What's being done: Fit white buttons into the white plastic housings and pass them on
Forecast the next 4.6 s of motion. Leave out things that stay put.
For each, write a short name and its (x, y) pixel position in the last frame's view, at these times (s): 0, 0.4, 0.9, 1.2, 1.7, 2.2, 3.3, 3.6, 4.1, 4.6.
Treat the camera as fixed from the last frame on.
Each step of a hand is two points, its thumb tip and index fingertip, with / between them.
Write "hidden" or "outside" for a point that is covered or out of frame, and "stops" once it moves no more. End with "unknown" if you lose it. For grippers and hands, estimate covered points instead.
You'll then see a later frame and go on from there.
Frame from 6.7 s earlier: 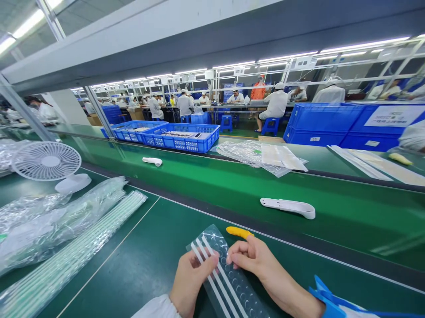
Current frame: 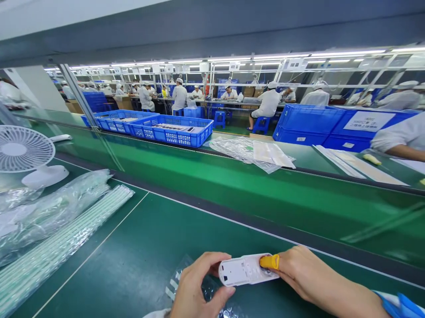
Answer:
white plastic housing: (249, 269) (248, 268) (248, 271) (247, 273) (248, 274) (251, 276) (254, 282) (253, 283) (255, 286) (256, 287)
left hand: (224, 283)/(231, 258) (224, 283)/(229, 258) (225, 283)/(228, 256) (223, 283)/(226, 258) (223, 283)/(225, 258) (223, 287)/(225, 263) (221, 294)/(224, 273) (223, 296)/(226, 276) (231, 304)/(230, 277) (235, 307)/(233, 276)

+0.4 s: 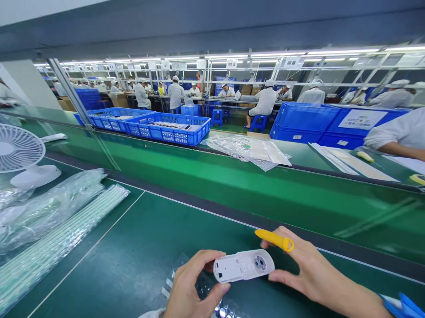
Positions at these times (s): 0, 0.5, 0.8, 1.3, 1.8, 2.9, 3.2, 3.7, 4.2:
white plastic housing: (244, 266) (244, 269) (243, 271) (244, 271) (246, 273) (250, 279) (249, 281) (251, 283) (252, 284)
left hand: (221, 281)/(225, 256) (221, 281)/(225, 254) (219, 281)/(223, 257) (219, 281)/(221, 256) (219, 286)/(222, 261) (218, 292)/(221, 271) (219, 293)/(222, 274) (227, 301)/(227, 275) (231, 304)/(230, 274)
right hand: (267, 267)/(257, 245) (263, 274)/(253, 254) (265, 279)/(255, 257) (265, 280)/(255, 259) (270, 282)/(259, 258) (276, 286)/(264, 259) (276, 286)/(264, 261) (273, 288)/(262, 265) (273, 291)/(262, 264)

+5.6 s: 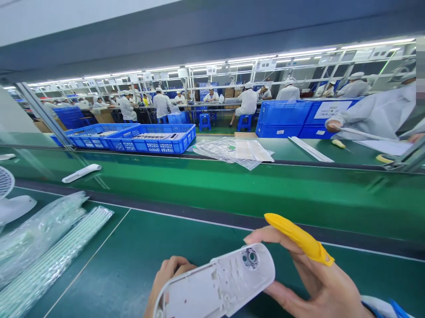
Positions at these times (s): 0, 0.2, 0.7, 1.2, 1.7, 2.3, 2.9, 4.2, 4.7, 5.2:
clear plastic sheet with white strips: (193, 313) (193, 313) (191, 317) outside (201, 304) (191, 299) (195, 303) hidden hidden (187, 274)
white plastic housing: (216, 284) (217, 236) (234, 196) (403, 205) stops
left hand: (190, 280)/(192, 272) (191, 277)/(195, 268) (165, 277)/(162, 284) (176, 276)/(178, 278) (176, 252)/(181, 245) (202, 267)/(202, 274) (206, 275)/(209, 280) unknown
right hand: (266, 273)/(262, 236) (249, 236)/(244, 220) (249, 198)/(247, 191) (221, 265)/(215, 261) (212, 264)/(222, 261) (213, 262)/(207, 266) (210, 267)/(214, 283) (219, 233)/(218, 236) (218, 233)/(220, 238) (219, 232)/(220, 240)

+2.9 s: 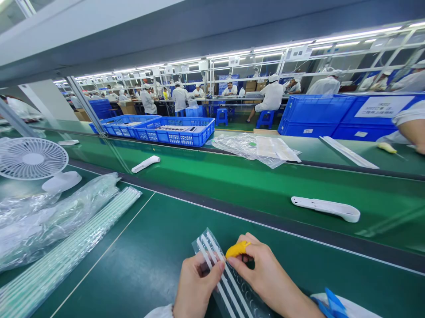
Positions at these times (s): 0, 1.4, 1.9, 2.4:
clear plastic sheet with white strips: (224, 278) hidden hidden (218, 252)
right hand: (229, 253)/(232, 269) (238, 224)/(237, 227) (238, 225)/(239, 229) (239, 223)/(239, 231)

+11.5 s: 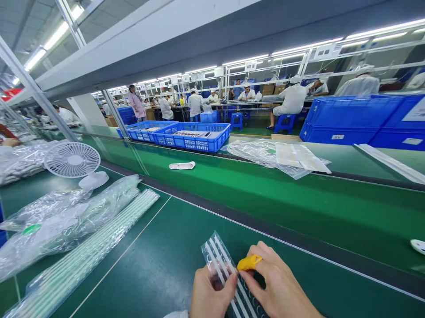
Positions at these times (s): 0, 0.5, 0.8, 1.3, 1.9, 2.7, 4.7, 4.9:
clear plastic sheet with white strips: (230, 281) (229, 279) (230, 277) (230, 272) (233, 277) stops
white plastic housing: (182, 165) (182, 165) (182, 165) (182, 165) (182, 165) (182, 165) hidden (279, 291)
left hand: (238, 273)/(238, 278) (236, 271)/(237, 278) (236, 268)/(234, 276) (210, 249)/(193, 229) (224, 266)/(229, 241) (226, 267)/(228, 256) unknown
right hand: (243, 264)/(242, 276) (245, 264)/(244, 277) (241, 262)/(242, 272) (250, 232)/(249, 239) (250, 233)/(249, 239) (251, 223)/(249, 230) (302, 276)/(301, 283) (302, 286)/(309, 304)

